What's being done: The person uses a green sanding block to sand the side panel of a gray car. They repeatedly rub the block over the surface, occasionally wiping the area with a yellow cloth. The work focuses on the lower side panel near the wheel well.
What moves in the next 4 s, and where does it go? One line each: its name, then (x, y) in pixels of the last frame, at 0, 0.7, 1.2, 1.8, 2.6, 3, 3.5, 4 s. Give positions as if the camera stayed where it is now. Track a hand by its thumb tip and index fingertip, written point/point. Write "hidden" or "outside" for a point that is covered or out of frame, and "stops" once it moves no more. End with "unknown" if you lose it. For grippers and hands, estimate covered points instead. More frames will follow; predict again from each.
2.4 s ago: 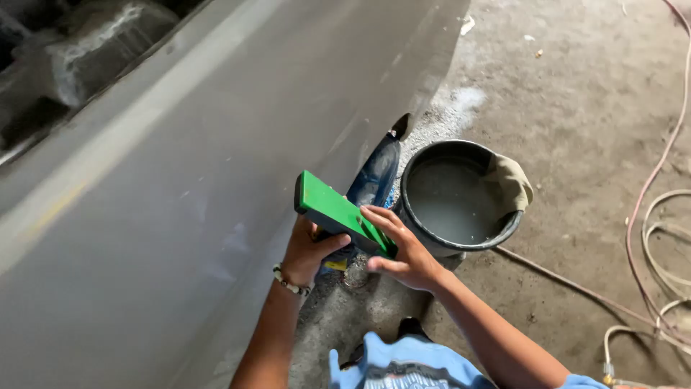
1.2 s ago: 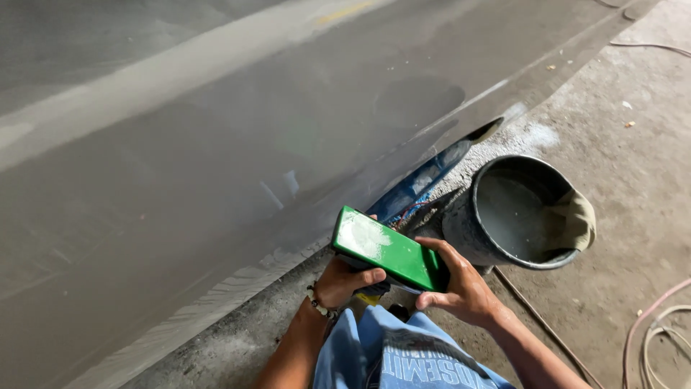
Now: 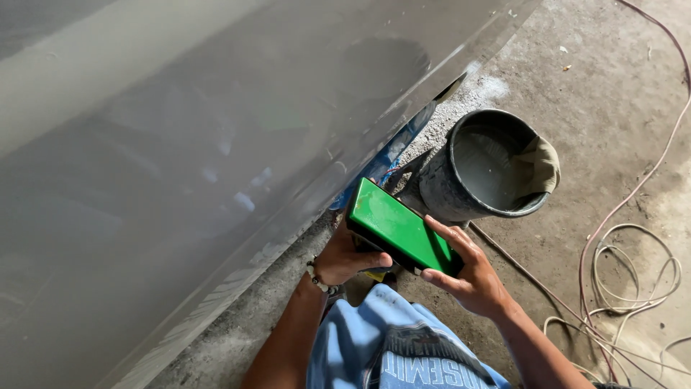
green sanding block: (403, 229) (392, 240) (389, 240) (450, 225) (455, 259) (436, 272) (451, 227) (401, 197)
yellow sponge cloth: (376, 274) (360, 281) (365, 281) (399, 233) (450, 226) (469, 223) (434, 86) (373, 130)
left hand: (389, 261)/(372, 189) (377, 264)/(375, 199) (385, 262)/(377, 211) (391, 221)/(398, 213) (420, 250)/(419, 232) (481, 232)/(472, 229) (452, 103)/(458, 94) (381, 161)/(384, 147)
right hand: (422, 276)/(429, 217) (414, 304)/(417, 229) (384, 284)/(400, 216) (458, 200)/(452, 190) (465, 236)/(454, 239) (446, 245)/(439, 245) (466, 207)/(447, 212) (416, 178)/(412, 175)

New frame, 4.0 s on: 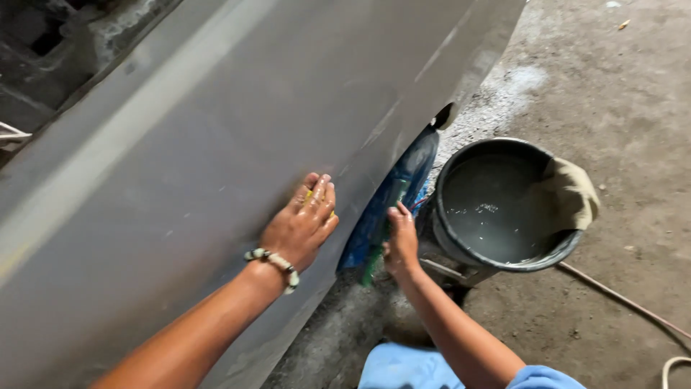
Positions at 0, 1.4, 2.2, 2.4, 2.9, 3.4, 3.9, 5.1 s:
green sanding block: (384, 232) (356, 194) (372, 155) (346, 166) (371, 164) (362, 177) (363, 162) (368, 125)
yellow sponge cloth: (309, 196) (314, 173) (317, 182) (320, 180) (324, 179) (328, 176) stops
left hand: (323, 228)/(327, 209) (303, 187)/(303, 174) (307, 193)/(308, 181) (310, 191)/(312, 177) (313, 191)/(313, 179) (319, 184)/(318, 173) stops
right hand: (395, 210)/(395, 202) (360, 177)/(380, 164) (382, 135)/(397, 126) (341, 165)/(365, 142) (383, 144)/(396, 136) (369, 161)/(387, 150) (360, 152)/(383, 135) (363, 123)/(387, 101)

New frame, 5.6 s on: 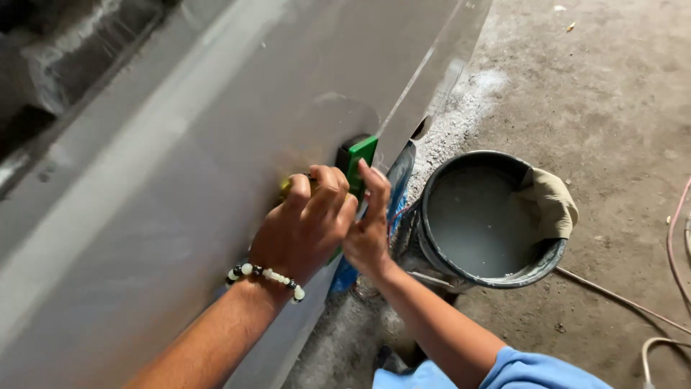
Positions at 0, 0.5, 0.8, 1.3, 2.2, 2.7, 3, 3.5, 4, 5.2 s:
green sanding block: (354, 173) (292, 272) (379, 154) (376, 128) (361, 116) (374, 108) (366, 130) (357, 209) (415, 218) (340, 207)
yellow sponge cloth: (289, 186) (361, 147) (409, 95) (285, 190) (255, 225) (247, 246) (247, 262) (244, 231) (278, 263) (215, 256)
left hand: (339, 205)/(333, 193) (344, 116)/(331, 120) (398, 68)/(388, 66) (282, 215)/(289, 186) (246, 224)/(256, 199) (241, 240)/(246, 215) (242, 259)/(247, 231) (282, 261)/(300, 215) (280, 272)/(312, 241) (276, 263)/(280, 222)
right hand: (347, 192)/(369, 157) (282, 297)/(298, 267) (383, 132)/(404, 101) (354, 126)/(382, 85) (355, 98)/(384, 43) (361, 92)/(406, 44) (353, 121)/(400, 66) (344, 220)/(378, 134) (440, 248)/(427, 187) (339, 230)/(355, 140)

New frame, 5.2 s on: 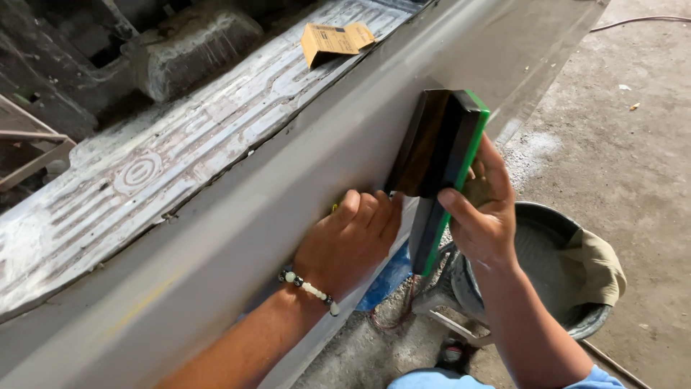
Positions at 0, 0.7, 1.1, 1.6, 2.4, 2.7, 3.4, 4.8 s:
green sanding block: (449, 182) (427, 152) (468, 102) (403, 110) (386, 168) (380, 192) (322, 172) (340, 200)
yellow sponge cloth: (336, 207) (343, 199) (336, 207) (360, 211) (438, 82) (461, 43) (272, 183) (290, 198)
left hand: (383, 222)/(393, 189) (381, 224)/(383, 200) (384, 229)/(379, 218) (355, 187)/(346, 181) (412, 84)/(417, 57) (466, 18)/outside (277, 167)/(273, 115) (285, 203)/(305, 168)
right hand: (447, 199)/(472, 131) (396, 171)/(454, 116) (440, 109)/(484, 63) (395, 140)/(419, 84) (374, 157)/(414, 113) (361, 187)/(397, 143) (310, 168)/(337, 123) (318, 209)/(343, 172)

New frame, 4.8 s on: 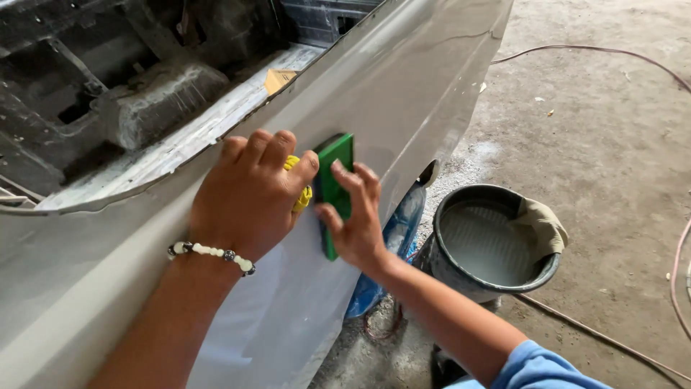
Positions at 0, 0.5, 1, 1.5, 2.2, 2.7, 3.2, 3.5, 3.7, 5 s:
green sanding block: (335, 194) (369, 179) (380, 187) (357, 214) (365, 188) (400, 105) (357, 142) (392, 136) (384, 164) (388, 203)
yellow sponge cloth: (299, 184) (323, 174) (344, 184) (340, 199) (346, 211) (350, 209) (353, 213) (346, 219) (347, 220) (355, 236)
left hand: (295, 189)/(309, 157) (319, 170)/(325, 157) (342, 174)/(340, 161) (338, 191)/(337, 172) (344, 192)/(342, 178) (345, 185)/(342, 179) (348, 191)/(348, 180) (346, 192)/(341, 177) (345, 192)/(340, 178) (351, 212)/(346, 194)
right hand: (317, 207)/(336, 168) (363, 165)/(384, 142) (374, 178)/(396, 156) (353, 214)/(378, 177) (357, 192)/(382, 153) (379, 113)/(403, 77) (352, 151)/(368, 106) (384, 133)/(408, 98) (372, 167)/(396, 131) (390, 189)/(409, 170)

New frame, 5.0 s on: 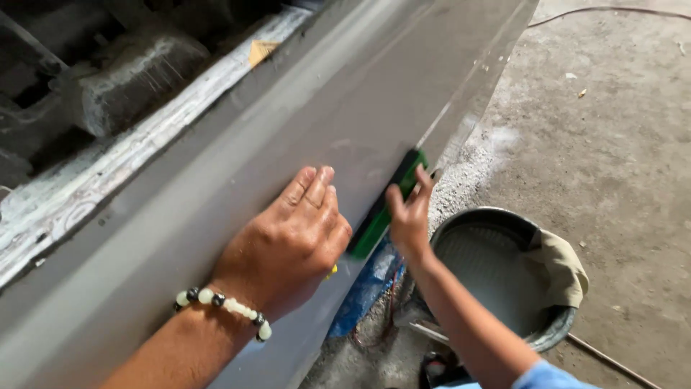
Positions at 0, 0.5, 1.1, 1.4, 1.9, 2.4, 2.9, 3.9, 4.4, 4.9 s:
green sanding block: (387, 203) (362, 239) (380, 235) (379, 235) (371, 254) (358, 278) (356, 287) (333, 280) (320, 276) (280, 352)
yellow sponge cloth: (333, 270) (338, 272) (338, 275) (339, 273) (343, 278) (352, 275) hidden hidden outside outside
left hand: (329, 240)/(326, 214) (336, 244)/(330, 220) (337, 244)/(330, 227) (335, 241)/(332, 224) (338, 244)/(333, 225) (350, 242)/(342, 222) (352, 232)/(341, 218) (360, 240)/(356, 229) (302, 381)/(290, 363) (294, 370)/(281, 367)
right hand: (390, 187)/(414, 165) (367, 228)/(392, 204) (389, 220)/(393, 220) (390, 219)/(386, 229) (374, 244)/(383, 242) (359, 267)/(368, 262) (353, 274)/(365, 270) (351, 283)/(349, 283) (318, 273)/(331, 257) (290, 372)/(290, 327)

